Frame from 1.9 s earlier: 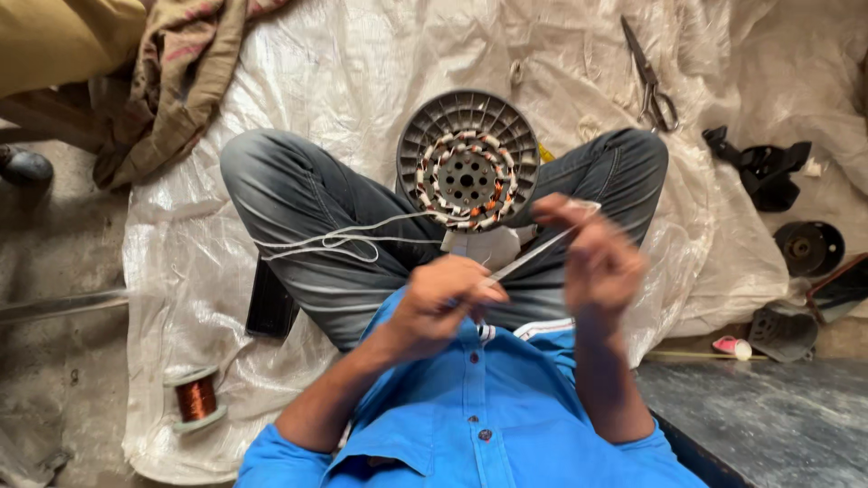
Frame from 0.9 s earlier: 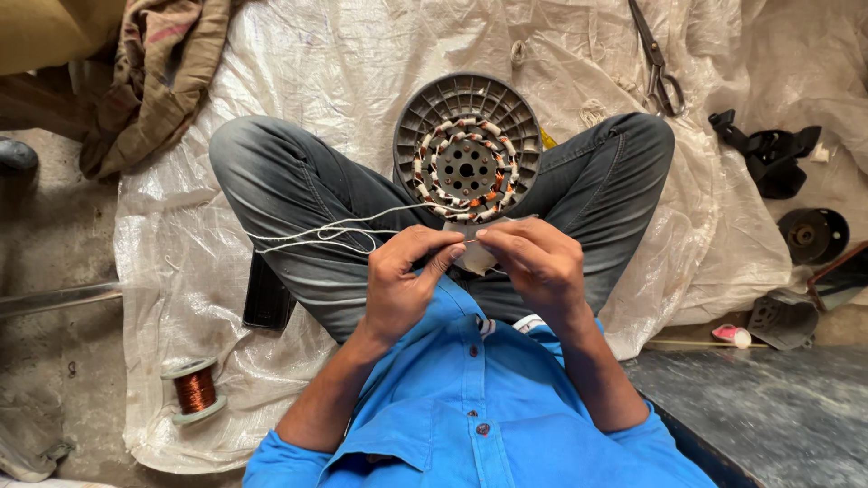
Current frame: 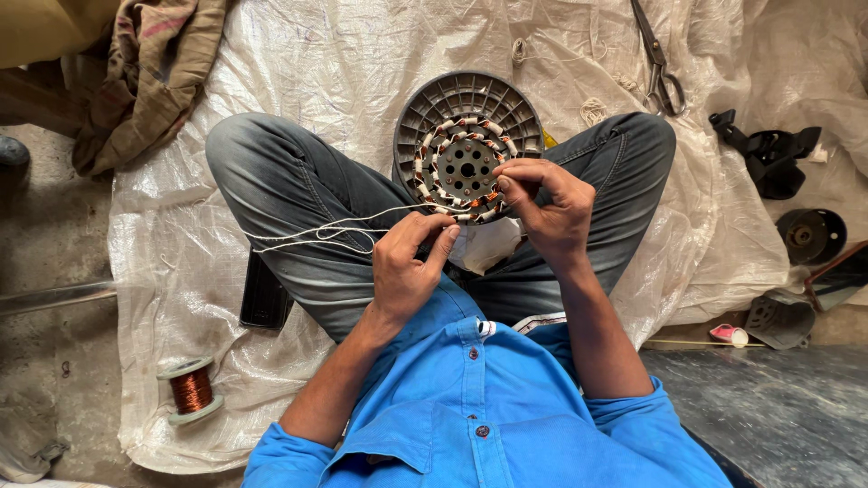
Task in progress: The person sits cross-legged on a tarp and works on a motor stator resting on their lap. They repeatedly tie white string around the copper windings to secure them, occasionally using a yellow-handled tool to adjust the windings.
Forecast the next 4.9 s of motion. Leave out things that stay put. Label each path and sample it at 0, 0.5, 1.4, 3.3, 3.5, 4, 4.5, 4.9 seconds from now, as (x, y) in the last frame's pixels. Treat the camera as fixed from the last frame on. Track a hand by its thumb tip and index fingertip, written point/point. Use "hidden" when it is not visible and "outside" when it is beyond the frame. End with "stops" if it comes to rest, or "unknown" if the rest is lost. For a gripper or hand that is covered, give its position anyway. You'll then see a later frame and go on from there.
white string: (347, 228) (347, 229) (345, 230) (449, 226) (452, 228) (473, 206) (526, 201) (542, 196)
left hand: (456, 227)/(451, 219) (455, 230)/(451, 221) (478, 223)/(474, 200) (457, 256)/(467, 245) (459, 257)/(467, 248) (437, 243)/(440, 239) (438, 245)/(442, 242) (433, 250)/(439, 247)
right hand: (502, 176)/(505, 170) (510, 173)/(514, 168) (478, 167)/(480, 156) (591, 205)/(622, 175) (515, 232)/(522, 220) (599, 198)/(619, 170) (714, 174)/(756, 159) (710, 203)/(693, 203)

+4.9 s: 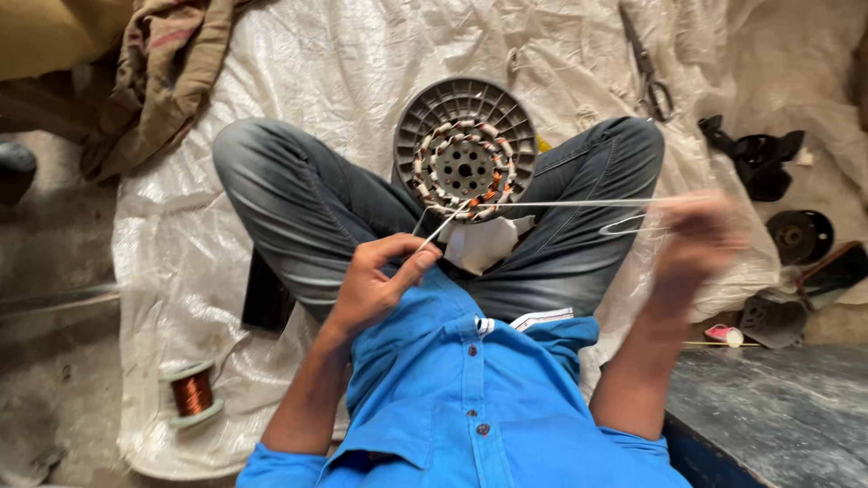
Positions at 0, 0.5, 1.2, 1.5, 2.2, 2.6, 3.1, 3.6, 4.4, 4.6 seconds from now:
white string: (536, 205) (449, 218) (473, 198) (470, 198) (453, 172) (496, 205) (556, 214) (497, 229) (481, 223) (490, 220)
left hand: (431, 259)/(437, 255) (427, 240)/(445, 236) (445, 141)/(439, 130) (458, 226)/(447, 199) (464, 227)/(463, 198) (463, 226)/(459, 196) stops
right hand: (699, 209)/(683, 210) (460, 244)/(459, 227) (475, 229)/(478, 223) (466, 228)/(470, 222) (458, 183)/(464, 174) (505, 222)/(519, 204) (639, 198)/(682, 183) (527, 266)/(521, 249) (487, 240)/(480, 231) (496, 224)/(496, 215)

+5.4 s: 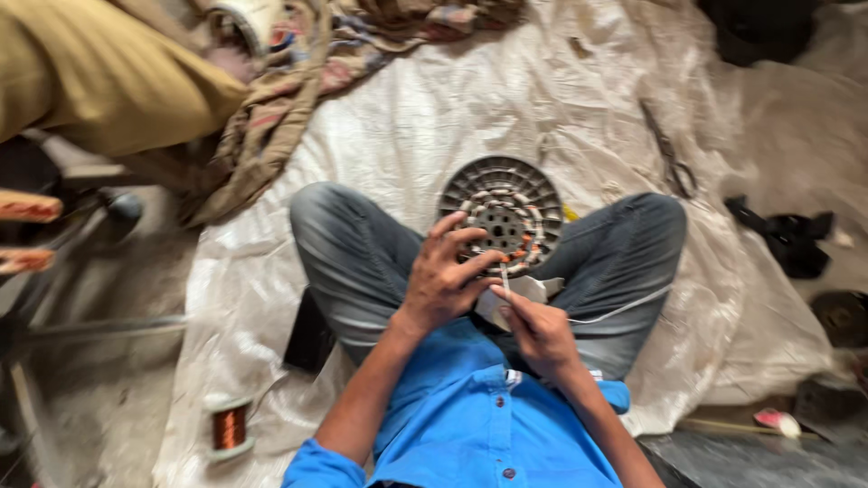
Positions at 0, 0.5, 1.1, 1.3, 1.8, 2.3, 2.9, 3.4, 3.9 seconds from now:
white string: (506, 282) (492, 288) (480, 325) (519, 343) (525, 307) (537, 314) (540, 334) (519, 276) (519, 265)
left hand: (498, 283)/(498, 257) (492, 283)/(494, 256) (497, 307)/(503, 287) (503, 336)/(504, 323) (492, 306)/(489, 289) (501, 323)/(503, 317) (508, 354)/(518, 344) (493, 322)/(478, 269) (370, 275)/(384, 269)
right hand: (505, 313)/(496, 289) (499, 321)/(480, 292) (481, 356)/(484, 345) (554, 365)/(549, 352) (591, 305)/(590, 293) (576, 313)/(577, 301) (587, 321)/(583, 314) (600, 300)/(598, 297) (645, 264)/(647, 254)

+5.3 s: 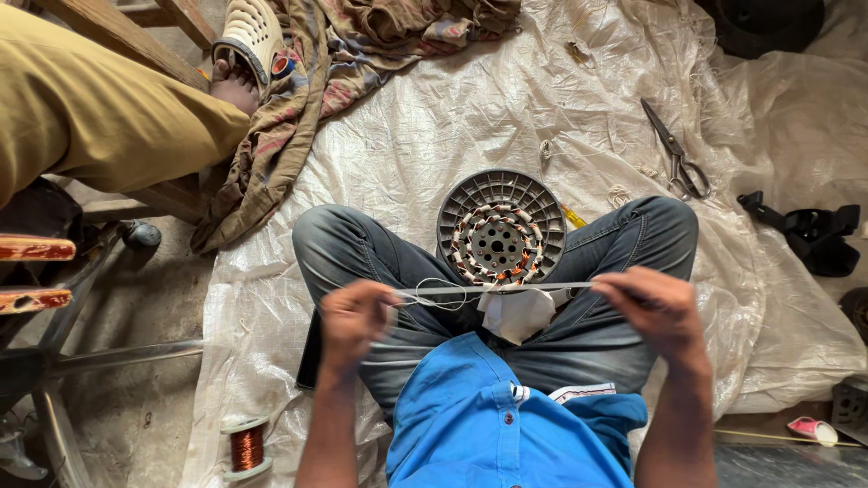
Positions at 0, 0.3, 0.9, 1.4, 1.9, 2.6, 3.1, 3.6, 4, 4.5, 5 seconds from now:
white string: (488, 289) (463, 278) (462, 285) (441, 292) (567, 337) (407, 296) (403, 295) (405, 292) (404, 294) (382, 297) (380, 297)
left hand: (379, 291)/(394, 296) (420, 285)/(412, 269) (443, 293)/(445, 289) (480, 334)/(489, 335) (524, 411)/(512, 402) (502, 331)/(499, 310) (489, 317)/(500, 310) (486, 304)/(488, 296) (487, 306)/(494, 307) (481, 297)/(475, 280) (490, 301)/(480, 278)
right hand: (597, 288)/(598, 277) (585, 297)/(585, 287) (591, 297)/(594, 286) (557, 320)/(559, 306) (620, 265)/(616, 250) (517, 316)/(515, 302) (535, 306)/(537, 298) (544, 309)/(547, 305) (549, 300)/(555, 293) (528, 264)/(533, 261) (524, 245)/(527, 242)

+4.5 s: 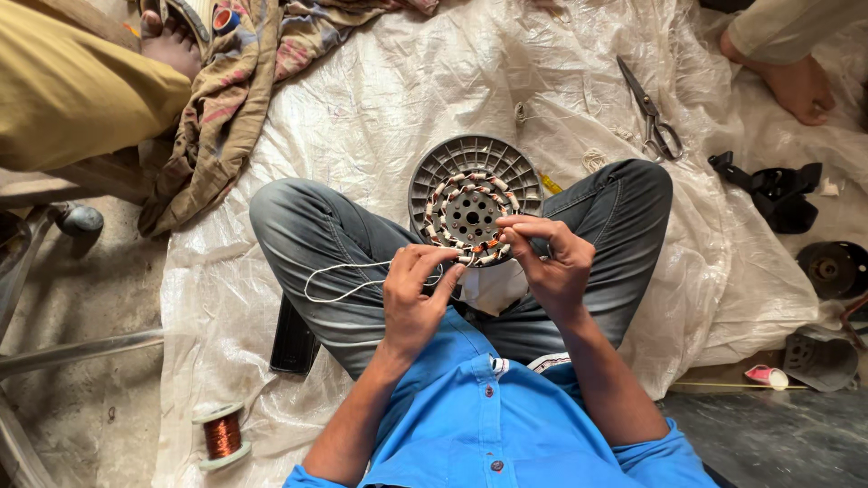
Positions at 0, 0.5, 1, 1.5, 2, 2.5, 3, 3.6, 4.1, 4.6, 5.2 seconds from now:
white string: (355, 274) (353, 273) (354, 274) (440, 277) (434, 267) (434, 263) (442, 264) (440, 264) (527, 262) (444, 252) (427, 250)
left hand: (461, 268)/(454, 251) (470, 272)/(459, 249) (482, 267)/(478, 254) (492, 303)/(490, 293) (457, 305)/(477, 299) (452, 294)/(467, 299) (464, 304)/(480, 311) (447, 287)/(466, 293) (407, 295)/(439, 291) (146, 394)/(176, 335) outside/(30, 384)
right hand: (509, 232)/(515, 229) (505, 211)/(508, 208) (494, 219)/(499, 215) (447, 378)/(432, 362) (527, 279)/(520, 270) (476, 287)/(480, 265) (477, 281)/(466, 288) (540, 287)/(534, 259) (775, 334)/(751, 338) (763, 257)/(741, 262) outside

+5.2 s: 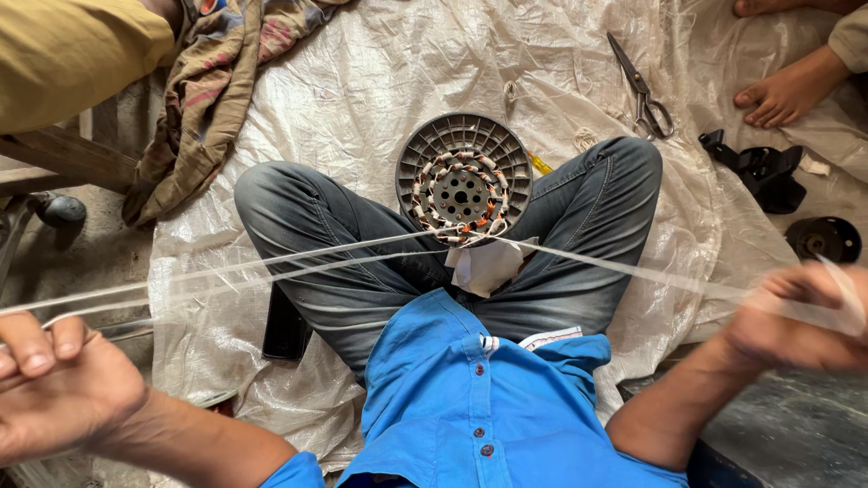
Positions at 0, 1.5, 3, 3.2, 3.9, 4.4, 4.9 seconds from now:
white string: (414, 237) (406, 232) (447, 264) (466, 215) (464, 221) (445, 192) (447, 184)
left hand: outside/(13, 385) (196, 368)/(244, 345) (347, 239)/(378, 230) (375, 61)/(376, 39) (464, 247)/(461, 220) (465, 246)/(449, 225) (470, 247)/(462, 219)
right hand: outside/(861, 335) (593, 240)/(632, 202) (469, 259)/(467, 248) (475, 253)/(478, 245) (473, 252)/(477, 245) (462, 212)/(464, 207) (464, 201)/(471, 193)

